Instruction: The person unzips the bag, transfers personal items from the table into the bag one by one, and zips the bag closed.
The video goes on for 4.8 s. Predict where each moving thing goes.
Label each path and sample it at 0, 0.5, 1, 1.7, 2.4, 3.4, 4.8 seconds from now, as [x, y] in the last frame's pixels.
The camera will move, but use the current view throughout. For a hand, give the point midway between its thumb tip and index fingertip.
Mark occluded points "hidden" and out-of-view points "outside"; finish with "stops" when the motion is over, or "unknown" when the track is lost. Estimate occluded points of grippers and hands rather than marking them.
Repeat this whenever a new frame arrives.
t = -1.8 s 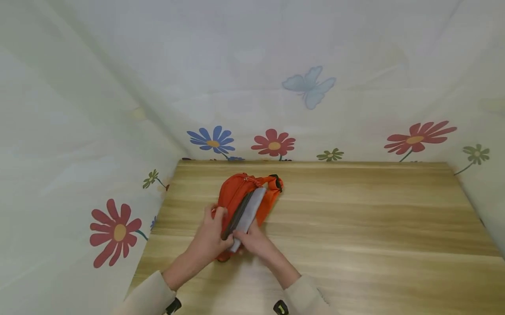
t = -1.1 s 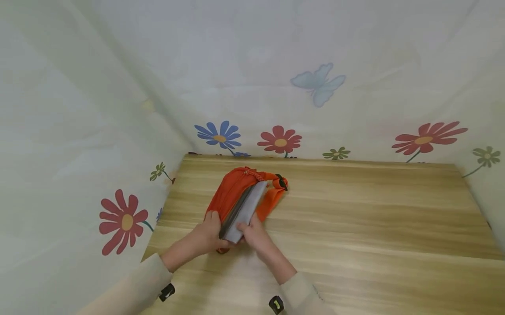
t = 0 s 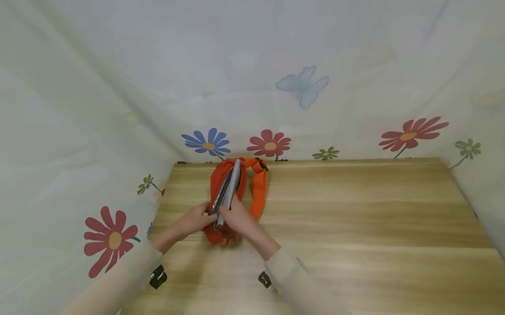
orange waist bag: [225, 197] [222, 195] [240, 197] [245, 195] [249, 196] [253, 200] [255, 204]
long grey wallet: [229, 193] [230, 192] [254, 200] [296, 211] [309, 219] stops
left hand: [215, 214] [216, 217] [234, 221] [244, 215] [239, 220] [243, 200] [272, 177]
right hand: [222, 195] [230, 202] [247, 208] [292, 215] [305, 209] [301, 194] [274, 173]

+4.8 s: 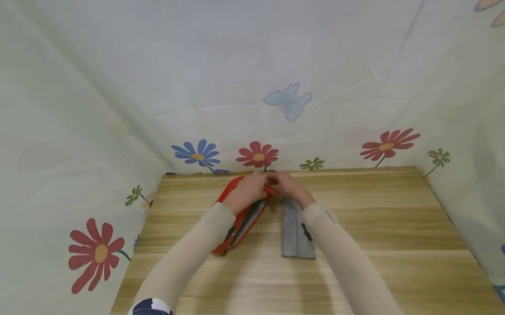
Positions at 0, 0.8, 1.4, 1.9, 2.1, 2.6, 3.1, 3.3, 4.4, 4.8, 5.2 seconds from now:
orange waist bag: [245, 213] [241, 214] [237, 212] [236, 213] [236, 213] [241, 212] [240, 213] [240, 214] [232, 213] [234, 209] [236, 208]
long grey wallet: [297, 228] [297, 228] [297, 228] [297, 228] [297, 228] [298, 228] [297, 228] [295, 227] [259, 231] [245, 222] [250, 211]
left hand: [261, 186] [244, 192] [206, 237] [199, 248] [203, 233] [224, 215] [219, 212] [217, 211] [218, 206] [220, 208] [226, 216]
right hand: [263, 182] [256, 185] [258, 185] [264, 184] [283, 190] [302, 222] [298, 226] [287, 225] [258, 223] [249, 213] [251, 200]

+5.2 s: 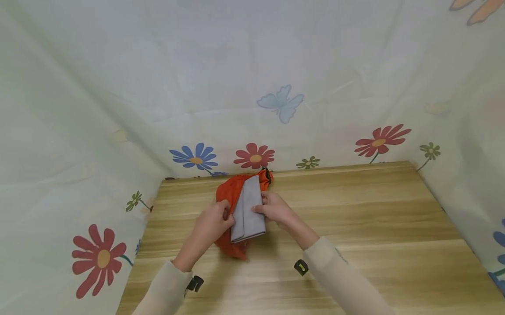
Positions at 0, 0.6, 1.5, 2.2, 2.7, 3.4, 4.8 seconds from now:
orange waist bag: [234, 208] [231, 209] [230, 207] [226, 209] [227, 215] [228, 217] [237, 213]
long grey wallet: [249, 210] [246, 203] [242, 198] [237, 200] [238, 202] [239, 211] [227, 228]
left hand: [225, 216] [225, 233] [231, 235] [222, 237] [219, 184] [232, 182] [229, 207]
right hand: [249, 200] [249, 194] [246, 200] [235, 201] [237, 188] [238, 188] [236, 199]

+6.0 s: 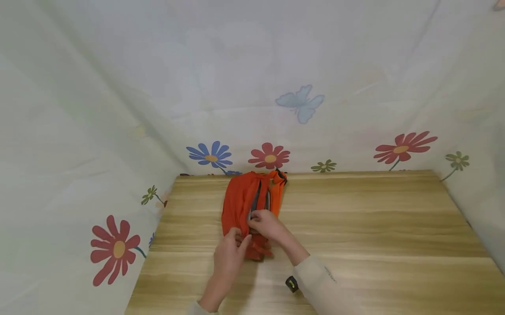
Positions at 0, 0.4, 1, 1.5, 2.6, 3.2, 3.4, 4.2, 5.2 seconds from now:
left hand: [243, 235] [245, 234] [248, 248] [248, 244] [236, 225] [235, 226] [235, 228] [237, 229] [246, 238]
right hand: [244, 221] [248, 224] [256, 245] [255, 235] [252, 202] [263, 173] [262, 172] [274, 176] [254, 236]

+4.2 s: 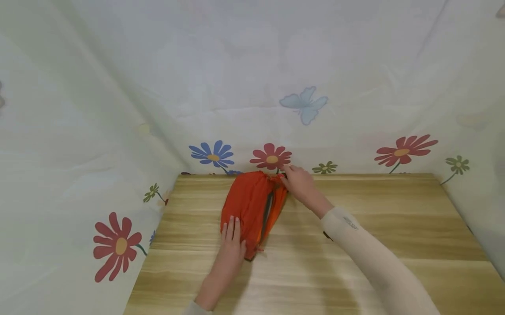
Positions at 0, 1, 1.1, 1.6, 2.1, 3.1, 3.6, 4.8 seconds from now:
orange waist bag: [251, 208] [250, 207] [250, 207] [246, 208] [244, 210] [242, 205] [241, 202] [248, 213]
left hand: [238, 228] [247, 237] [247, 238] [245, 247] [235, 246] [234, 236] [239, 233] [246, 247]
right hand: [275, 176] [255, 235] [254, 235] [254, 245] [246, 251] [247, 229] [246, 219] [259, 207]

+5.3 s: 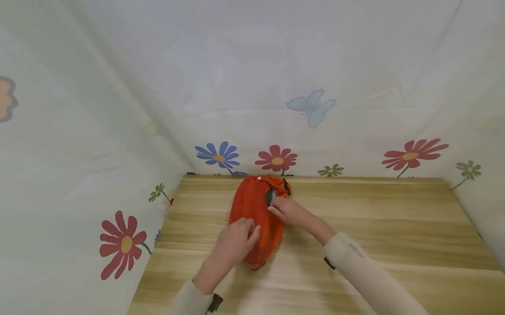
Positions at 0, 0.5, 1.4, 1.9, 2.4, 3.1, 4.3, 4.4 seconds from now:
orange waist bag: [256, 217] [261, 220] [259, 219] [255, 216] [248, 211] [248, 212] stops
left hand: [250, 228] [260, 193] [256, 190] [264, 196] [254, 215] [243, 225] [244, 231] [246, 230]

